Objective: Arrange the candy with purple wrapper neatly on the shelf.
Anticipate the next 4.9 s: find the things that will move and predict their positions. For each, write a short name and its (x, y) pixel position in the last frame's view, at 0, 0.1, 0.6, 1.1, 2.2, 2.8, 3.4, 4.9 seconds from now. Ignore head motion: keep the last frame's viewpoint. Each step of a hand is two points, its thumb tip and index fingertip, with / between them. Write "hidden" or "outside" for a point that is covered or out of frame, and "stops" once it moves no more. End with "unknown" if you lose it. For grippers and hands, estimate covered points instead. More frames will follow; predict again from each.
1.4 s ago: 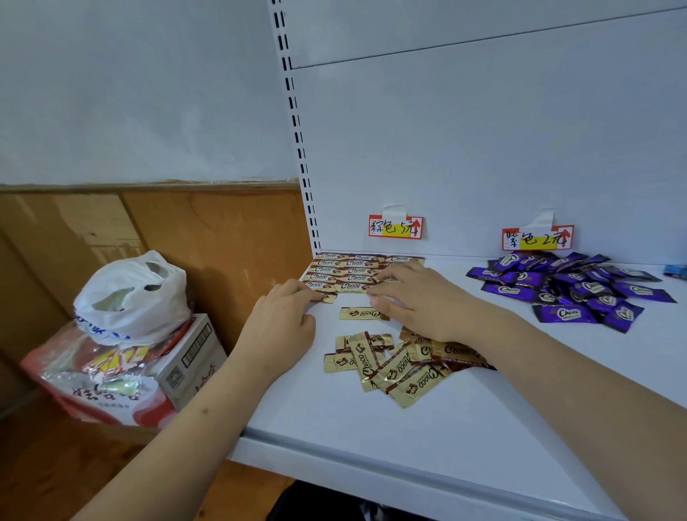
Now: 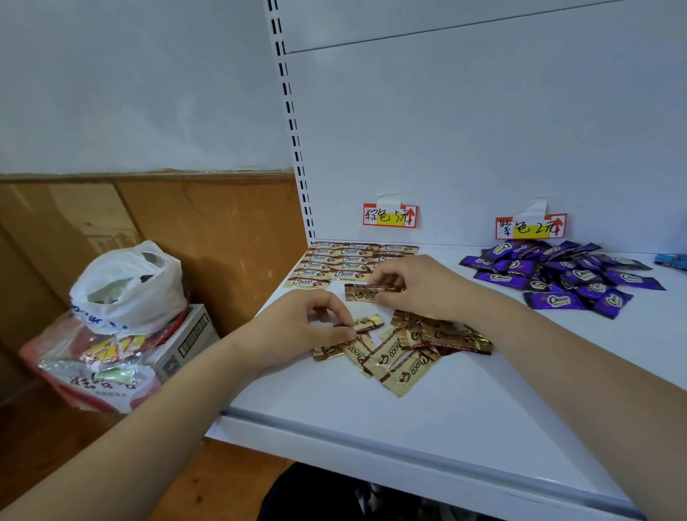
gold Choco candy packet: (369, 293) (369, 291) (378, 273) (399, 263) (390, 283) (369, 287) (390, 290) hidden
gold Choco candy packet: (359, 352) (351, 347) (327, 315) (351, 307) (336, 285) stops
gold Choco candy packet: (359, 325) (359, 325) (359, 325) (359, 325) (359, 325) (359, 325) (359, 325) (332, 310)
gold Choco candy packet: (438, 313) (438, 313) (438, 313) (438, 313) (438, 313) (438, 313) (438, 313) (381, 293)
left hand: (358, 329)/(356, 325) (350, 320)/(348, 320) (349, 315)/(350, 302) (314, 318)/(351, 304) (309, 292)/(333, 275) (300, 290)/(315, 274) (302, 293)/(315, 276) (337, 313)/(345, 300)
right hand: (372, 294)/(363, 286) (372, 291)/(364, 285) (383, 274)/(370, 267) (398, 267)/(389, 263) (380, 282)/(370, 273) (361, 297)/(348, 286) (394, 292)/(386, 289) (375, 296)/(364, 291)

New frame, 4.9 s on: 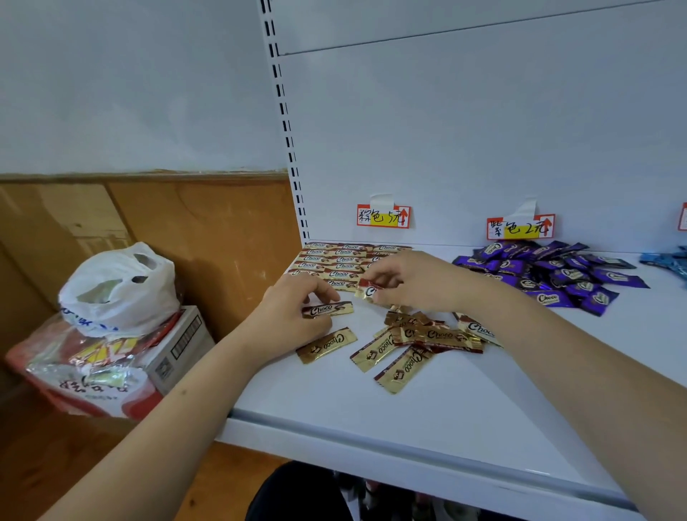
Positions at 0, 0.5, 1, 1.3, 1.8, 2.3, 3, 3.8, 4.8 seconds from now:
gold Choco candy packet: (327, 309) (319, 304) (312, 304) (296, 298) (292, 293) stops
gold Choco candy packet: (376, 292) (373, 298) (374, 305) (347, 298) (333, 296) (339, 295) stops
gold Choco candy packet: (326, 345) (326, 345) (326, 345) (326, 345) (326, 345) (326, 345) (322, 337) (314, 327) (293, 317)
gold Choco candy packet: hidden hidden hidden hidden hidden hidden (404, 327) (386, 328) (392, 305)
left hand: (332, 312)/(340, 299) (329, 302)/(329, 285) (300, 299)/(321, 297) (277, 292)/(303, 287) (277, 299)/(304, 285) (292, 299)/(312, 283) (321, 337)/(324, 325) (316, 325)/(322, 311) (272, 303)/(284, 294)
right hand: (369, 295)/(358, 290) (367, 297)/(346, 283) (378, 299)/(366, 304) (364, 297)/(342, 298) (363, 302)/(339, 297) (358, 298)/(341, 284) (404, 328)/(399, 320) (381, 332)/(386, 322) (395, 285)/(381, 295)

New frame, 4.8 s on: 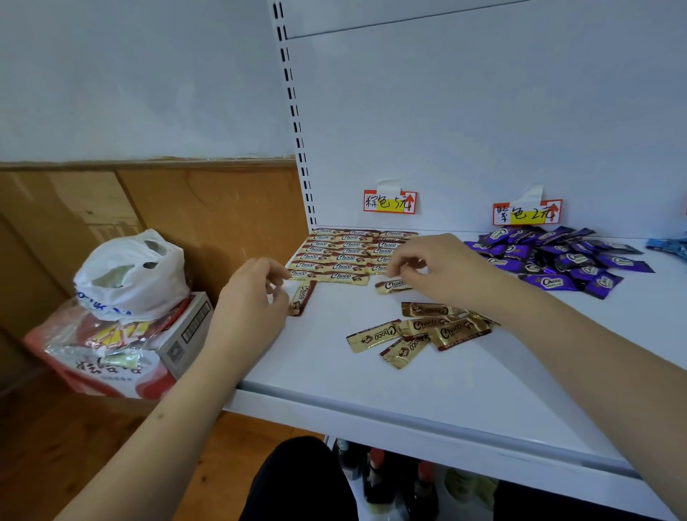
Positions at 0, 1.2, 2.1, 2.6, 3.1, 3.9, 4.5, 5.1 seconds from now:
gold Choco candy packet: (302, 298) (301, 289) (295, 284) stops
gold Choco candy packet: (375, 336) (375, 336) (377, 333) (364, 299) (356, 305) (352, 305) (347, 295) (337, 288)
gold Choco candy packet: (427, 309) (427, 309) (466, 293) (459, 276) (401, 303) (402, 292) (391, 292) (378, 289)
left hand: (281, 286)/(293, 277) (280, 295)/(308, 272) (397, 333)/(388, 314) (371, 301)/(374, 290) (345, 297)/(366, 300) (350, 308)/(362, 286) (319, 301)/(360, 293) (318, 300)/(352, 283)
right hand: (401, 268)/(387, 278) (409, 279)/(387, 283) (448, 279)/(469, 275) (432, 269)/(437, 258) (401, 303)/(396, 294) (394, 299)/(389, 287) (405, 283)/(384, 293) (398, 291)/(376, 288)

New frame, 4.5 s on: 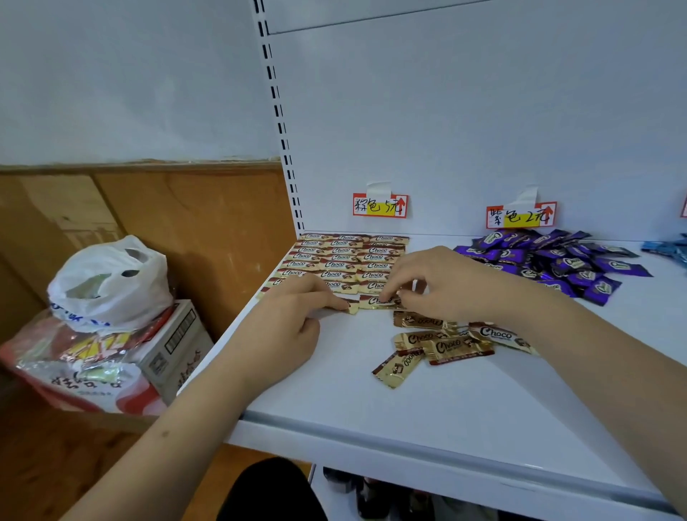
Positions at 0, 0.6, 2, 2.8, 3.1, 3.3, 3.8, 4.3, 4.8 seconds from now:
gold Choco candy packet: (336, 305) (324, 298) stops
gold Choco candy packet: (398, 367) (398, 367) (398, 367) (389, 340) (354, 336) (354, 334) (336, 330) (310, 327) (283, 315)
gold Choco candy packet: (421, 320) (421, 320) (423, 320) (408, 292) (407, 282) (385, 297) (383, 302) (355, 333) (332, 327)
left hand: (306, 312)/(350, 303) (305, 310)/(341, 292) (387, 336)/(389, 324) (379, 341)/(382, 333) (334, 335)/(349, 323) (352, 338)/(362, 317) (363, 333)/(345, 310) (286, 324)/(310, 305) (265, 319)/(291, 302)
right hand: (397, 291)/(375, 302) (390, 300)/(367, 297) (411, 315)/(416, 303) (401, 301)/(411, 291) (392, 299)/(395, 288) (377, 305)/(366, 298) (382, 310)/(373, 303) (345, 313)/(341, 309) (346, 326)/(329, 318)

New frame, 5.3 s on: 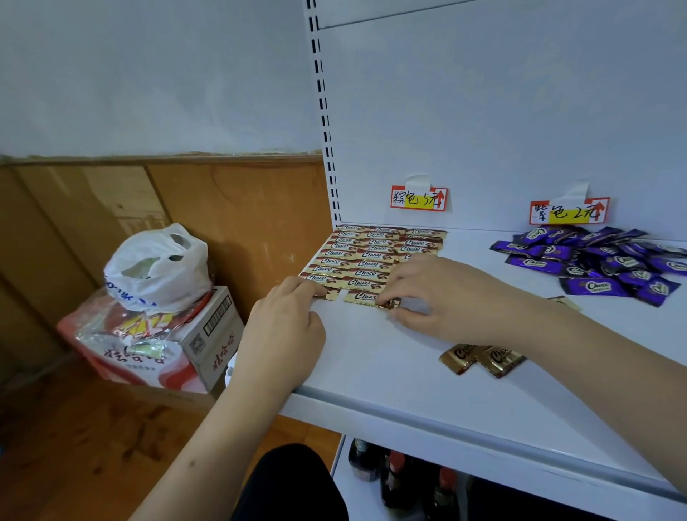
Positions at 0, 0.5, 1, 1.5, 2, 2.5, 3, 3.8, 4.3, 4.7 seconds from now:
gold Choco candy packet: (462, 357) (462, 357) (462, 357) (470, 331) (447, 319) (414, 296) (404, 310) (344, 317) (323, 309) (322, 307)
gold Choco candy packet: hidden hidden hidden (552, 310) (560, 285) (482, 275) (448, 300) (417, 311) (409, 304) (412, 304)
left hand: (304, 301)/(326, 281) (308, 300)/(328, 279) (319, 298)/(342, 278) (506, 340)/(499, 323) (436, 312)/(440, 321) (405, 284)/(419, 282) (393, 293)/(406, 283) (318, 320)/(353, 310) (308, 317)/(332, 296) (325, 310)/(342, 286)
right hand: (385, 308)/(372, 302) (382, 313)/(368, 295) (419, 261)/(400, 243) (546, 316)/(540, 305) (539, 286)/(536, 276) (494, 278)/(470, 271) (449, 305)/(434, 296) (439, 321)/(424, 321) (432, 319)/(415, 311) (434, 317)/(415, 296)

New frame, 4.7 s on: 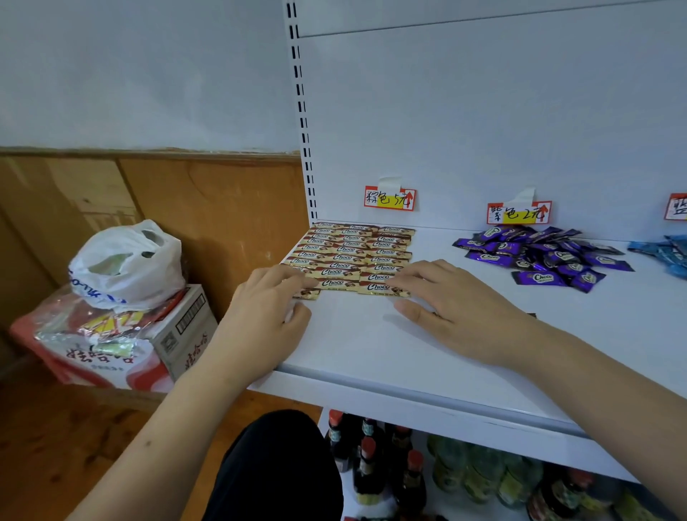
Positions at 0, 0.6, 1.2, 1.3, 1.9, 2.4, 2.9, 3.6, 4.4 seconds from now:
gold Choco candy packet: hidden hidden hidden hidden (461, 322) (447, 306) (359, 273) (294, 293) (288, 292)
gold Choco candy packet: hidden hidden hidden hidden (504, 315) (504, 311) (460, 287) (332, 310) (330, 298)
left hand: (301, 296)/(318, 275) (331, 292)/(349, 273) (348, 281)/(352, 268) (348, 281)/(352, 267) (462, 318)/(457, 295) (446, 308)/(453, 290) (354, 268)/(365, 270) (287, 292)/(311, 285) (271, 297)/(296, 284)
right hand: (399, 299)/(384, 284) (396, 301)/(383, 281) (402, 289)/(383, 272) (404, 287)/(387, 271) (508, 316)/(497, 300) (515, 320)/(505, 299) (467, 285)/(463, 283) (366, 322)/(349, 310) (329, 319)/(327, 297)

